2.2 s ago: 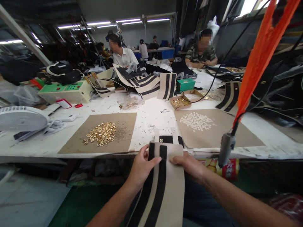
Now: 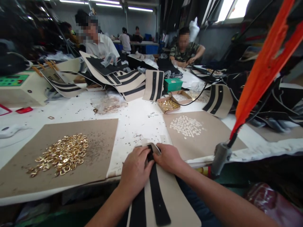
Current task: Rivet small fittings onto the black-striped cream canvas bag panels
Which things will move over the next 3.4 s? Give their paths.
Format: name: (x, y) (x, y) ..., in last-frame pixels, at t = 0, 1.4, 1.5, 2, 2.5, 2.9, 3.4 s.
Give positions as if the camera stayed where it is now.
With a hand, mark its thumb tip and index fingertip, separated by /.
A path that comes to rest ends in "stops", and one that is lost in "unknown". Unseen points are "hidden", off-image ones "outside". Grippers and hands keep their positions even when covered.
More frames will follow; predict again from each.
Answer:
black-striped cream canvas panel: (159, 192) (155, 185) (155, 186) (155, 192) (157, 196) (157, 196) (157, 192)
left hand: (150, 159)/(151, 149) (148, 166)/(148, 158) (149, 166)/(149, 158) (151, 166)/(150, 158) (152, 166)/(150, 157) stops

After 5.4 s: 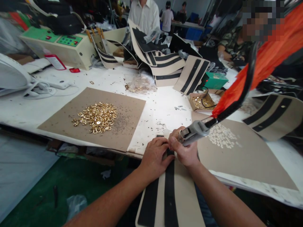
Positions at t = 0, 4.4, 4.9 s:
black-striped cream canvas panel: (169, 189) hidden outside
grey riveting tool with orange strap: (192, 134) (259, 187) (259, 187)
right hand: (171, 139)/(177, 142) (175, 153)/(171, 153) (174, 151)/(171, 151)

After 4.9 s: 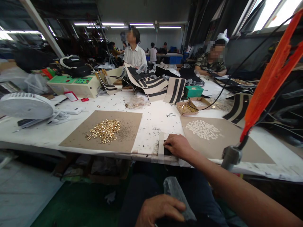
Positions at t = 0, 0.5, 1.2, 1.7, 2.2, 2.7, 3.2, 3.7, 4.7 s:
black-striped cream canvas panel: (168, 223) (168, 224) (178, 219) (161, 188) (169, 179) (169, 172) (169, 171) (169, 166) (167, 159)
left hand: outside/(185, 224) outside/(181, 223) (171, 225)/(177, 216) (160, 166)/(159, 164) (165, 154)/(165, 150) (165, 145)/(165, 146) (165, 143)/(165, 143) (164, 146)/(165, 145) (164, 141)/(166, 141)
right hand: (167, 146)/(165, 147) (166, 146)/(168, 148) (166, 147)/(168, 149) (183, 145)/(173, 146) (170, 153)/(169, 152) (171, 146)/(172, 145) (171, 144)/(172, 142) (171, 147)/(171, 146) (170, 142)/(170, 143)

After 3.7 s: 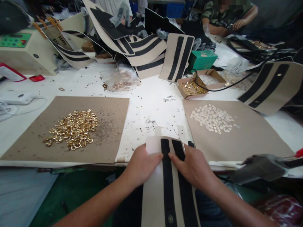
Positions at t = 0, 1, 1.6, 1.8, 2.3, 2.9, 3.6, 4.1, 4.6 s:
black-striped cream canvas panel: (169, 188) (168, 178) (168, 177) (174, 180) (168, 171) (168, 171) (171, 181) (171, 181) (170, 185)
left hand: (162, 155)/(163, 152) (162, 146)/(164, 144) (162, 147)/(164, 144) (165, 166)/(165, 168) (161, 150)/(163, 147) (161, 144)/(162, 144) (159, 148)/(157, 129) (164, 153)/(164, 146) (164, 155)/(164, 148)
right hand: (172, 154)/(172, 150) (170, 145)/(170, 145) (170, 145)/(170, 144) (174, 159)/(174, 165) (170, 146)/(174, 154) (169, 143)/(169, 146) (169, 145)/(169, 140) (195, 135)/(194, 130) (210, 133)/(206, 132)

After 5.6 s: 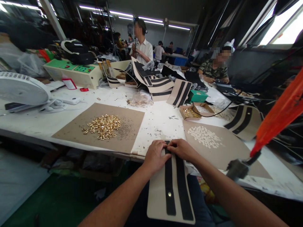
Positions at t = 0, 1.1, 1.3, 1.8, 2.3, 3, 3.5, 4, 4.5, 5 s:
grey riveting tool with orange strap: (236, 171) (233, 170) (226, 149) (184, 127) (182, 126) (184, 127) (184, 126) (184, 127) (181, 128) (181, 129)
right hand: (169, 148)/(169, 151) (220, 166)/(224, 172) (212, 148)/(208, 146) (170, 130)/(171, 132) (167, 131)/(171, 137) (168, 134)/(172, 137) (168, 132)/(172, 136) (168, 133)/(172, 137) (166, 136)/(170, 138) (165, 137)/(169, 139)

